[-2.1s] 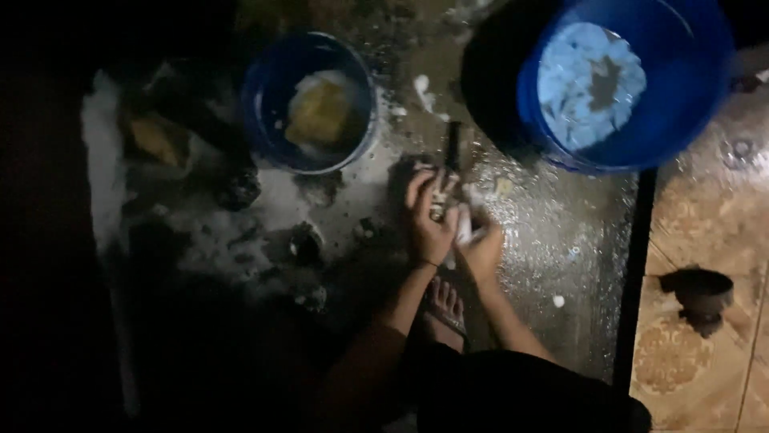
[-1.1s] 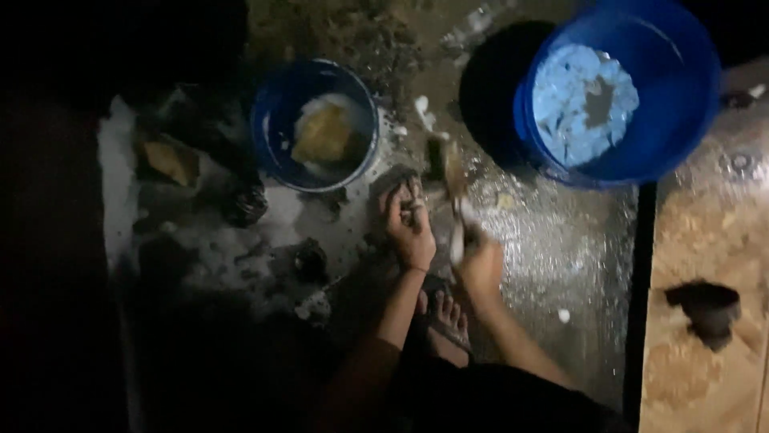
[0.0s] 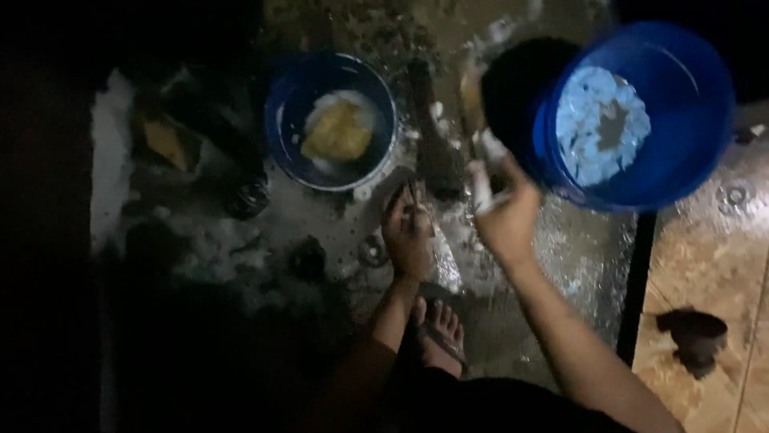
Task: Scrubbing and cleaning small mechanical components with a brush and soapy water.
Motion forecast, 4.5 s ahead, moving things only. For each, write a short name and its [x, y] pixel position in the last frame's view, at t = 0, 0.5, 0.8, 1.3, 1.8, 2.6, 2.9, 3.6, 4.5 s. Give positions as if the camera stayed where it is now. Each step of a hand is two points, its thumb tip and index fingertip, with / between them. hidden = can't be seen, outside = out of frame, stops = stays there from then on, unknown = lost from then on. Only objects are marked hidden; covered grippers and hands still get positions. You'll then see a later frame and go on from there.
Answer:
wooden-handled scrub brush: [479, 132] [464, 157] [455, 170] [441, 191] [447, 240] [456, 196] [456, 208] [449, 198] [448, 177]
metal mechanical housing: [413, 207] [396, 213] [385, 200] [402, 207] [423, 198] [424, 190] stops
left hand: [423, 209]/[413, 189] [390, 213]/[392, 195] [393, 201]/[385, 186] [410, 235]/[389, 182] [431, 214]/[416, 178] [431, 207]/[411, 173] [431, 207]/[409, 176] [426, 207]/[402, 174] [426, 207]/[400, 174]
right hand: [469, 163]/[473, 142] [347, 117]/[348, 105] [326, 128]/[338, 124] [462, 249]/[464, 235] [446, 272]/[443, 277] [456, 243]/[452, 245] [452, 246]/[451, 237] [443, 236]/[442, 246] [451, 227]/[447, 235]

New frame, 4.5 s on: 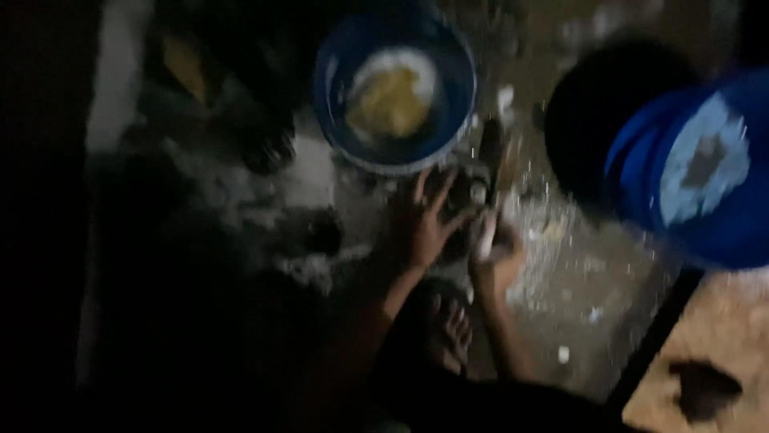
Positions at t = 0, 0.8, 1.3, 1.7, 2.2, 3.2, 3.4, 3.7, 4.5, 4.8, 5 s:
wooden-handled scrub brush: [502, 183] [485, 261] [503, 196] [510, 229] [518, 184] [525, 190] [515, 222] [512, 231] [510, 170] [516, 173] [525, 208]
metal mechanical housing: [467, 192] [469, 201] [470, 191] [486, 196] [485, 190] [493, 194] [483, 190] [485, 192] [484, 199] [483, 193] [485, 201]
left hand: [470, 212]/[452, 170] [466, 215]/[451, 178] [471, 217]/[452, 172] [476, 219]/[490, 171] [475, 218]/[484, 173] [480, 214]/[488, 166] stops
right hand: [493, 240]/[484, 245] [495, 295]/[487, 281] [488, 253]/[490, 251] [500, 266]/[498, 272] [514, 240]/[516, 239] [521, 239]/[518, 241] [517, 264]/[517, 264] [509, 280]/[517, 268] [519, 217]/[523, 218] [520, 204]/[521, 202] [528, 235]/[533, 228]

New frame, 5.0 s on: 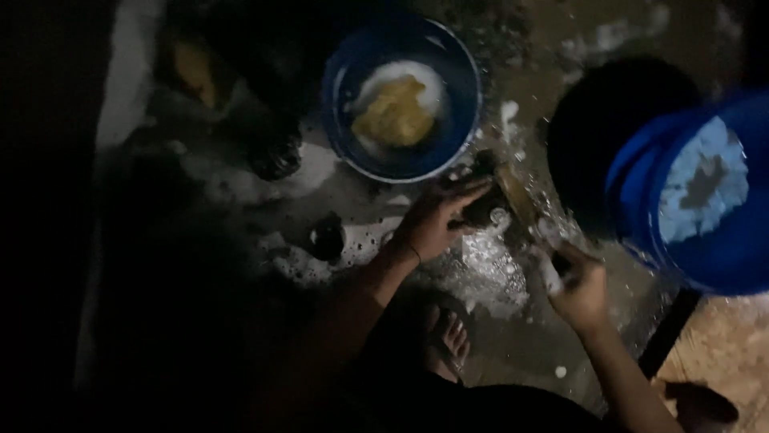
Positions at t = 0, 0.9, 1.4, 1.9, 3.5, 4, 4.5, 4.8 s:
wooden-handled scrub brush: [525, 214] [474, 60] [383, 106] [502, 233] [517, 227] [546, 251] [529, 212] [509, 207]
metal mechanical housing: [485, 207] [485, 206] [471, 209] [470, 205] [479, 192] [481, 202] [471, 208] [449, 208]
left hand: [481, 224]/[491, 177] [468, 233]/[488, 186] [473, 236]/[462, 173] [462, 224]/[465, 186] [482, 227]/[471, 180] [504, 234]/[465, 169] [489, 240]/[458, 178] [461, 231]/[419, 184]
right hand: [527, 241]/[532, 234] [497, 146]/[497, 74] [404, 131]/[413, 117] [513, 285]/[511, 273] [516, 279]/[522, 282] [538, 293]/[543, 274] [520, 262]/[529, 251] [507, 256]/[505, 260]

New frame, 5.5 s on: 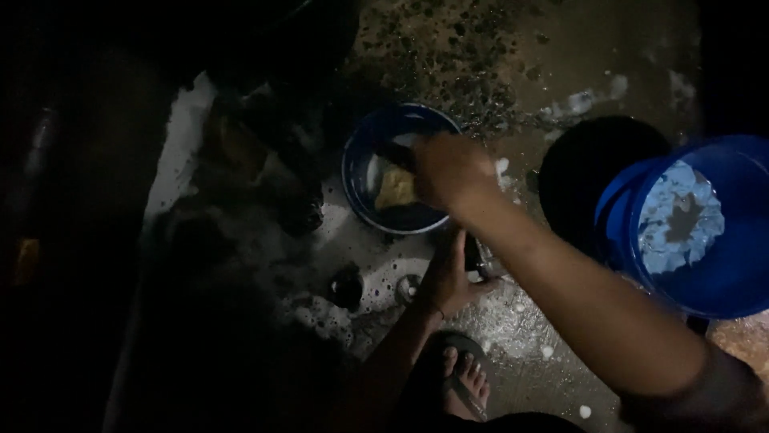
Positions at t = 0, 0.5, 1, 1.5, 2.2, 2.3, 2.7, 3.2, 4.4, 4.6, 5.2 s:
wooden-handled scrub brush: [400, 154] [496, 201] [539, 262] [555, 327] [556, 317] [557, 278] [558, 307] [566, 283] [563, 291] [578, 291] [591, 305]
metal mechanical housing: [476, 257] [485, 249] [504, 267] [520, 283] [514, 287] [513, 277] [516, 281] [513, 285] [513, 288] [517, 280] [521, 286]
left hand: [500, 289]/[470, 225] [503, 281]/[472, 227] [516, 299]/[509, 248] [526, 309]/[531, 255] [517, 306]/[523, 252] [513, 306]/[520, 252] [518, 307]/[524, 252] [515, 308]/[526, 256] [512, 312]/[523, 260] [518, 311]/[527, 252] [528, 320]/[506, 264]
right hand: [427, 186]/[435, 190] [518, 256]/[512, 228] [540, 310]/[529, 319] [551, 348]/[535, 356] [544, 341]/[546, 339] [544, 315]/[536, 321] [548, 336]/[532, 342] [552, 312]/[538, 321] [549, 324]/[539, 332] [566, 322]/[567, 325] [573, 345]/[575, 343]

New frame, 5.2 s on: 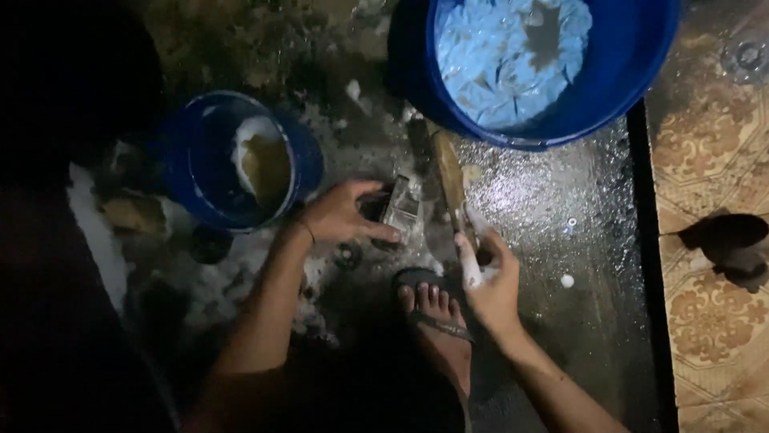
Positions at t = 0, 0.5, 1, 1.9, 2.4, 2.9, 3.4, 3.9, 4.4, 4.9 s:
wooden-handled scrub brush: [453, 190] [420, 208] [405, 231] [383, 204] [388, 224] [379, 167] [398, 199] [395, 186] [400, 207] [402, 214]
metal mechanical housing: [392, 206] [363, 213] [366, 215] [358, 217] [348, 214] [362, 220] [362, 213] [365, 224] [363, 219] [358, 214]
left hand: [398, 239]/[380, 188] [368, 232]/[367, 190] [375, 209]/[365, 200] [364, 209]/[351, 205] [358, 199]/[349, 198] [371, 211]/[356, 210] [371, 213]/[358, 204] [380, 223]/[364, 212] [367, 214]/[355, 205] [366, 204]/[359, 202]
right hand: [448, 241]/[456, 236] [419, 245]/[428, 248] [412, 277]/[421, 277] [403, 243]/[407, 243] [399, 253]/[404, 251] [391, 205]/[402, 210] [414, 230]/[416, 225] [417, 227]/[420, 222] [420, 239]/[426, 235] [417, 233]/[418, 234]

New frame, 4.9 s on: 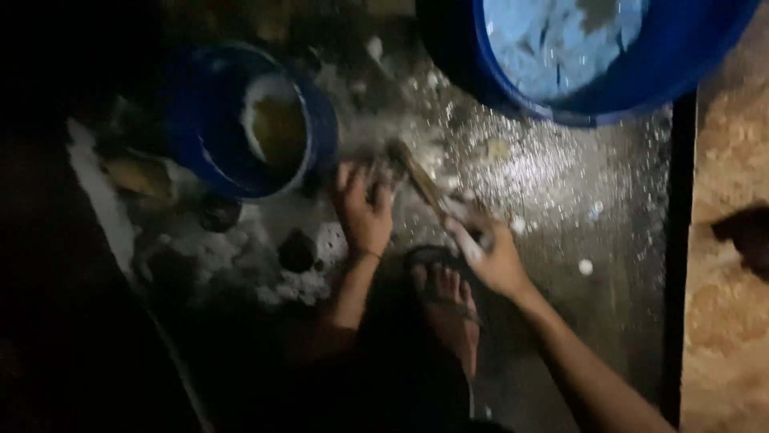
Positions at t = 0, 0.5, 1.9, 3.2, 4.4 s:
wooden-handled scrub brush: [424, 186] [438, 143] [436, 106] [428, 162] [424, 120]
metal mechanical housing: [376, 184] [387, 183] [408, 208] [375, 155] [384, 146]
left hand: [385, 173]/[378, 171] [390, 178]/[379, 173] [427, 231]/[388, 192] [397, 162]/[370, 125] [397, 143]/[370, 134]
right hand: [441, 208]/[439, 209] [452, 195]/[452, 192] [453, 165]/[460, 163] [431, 200]/[436, 189] [433, 180]/[436, 177]

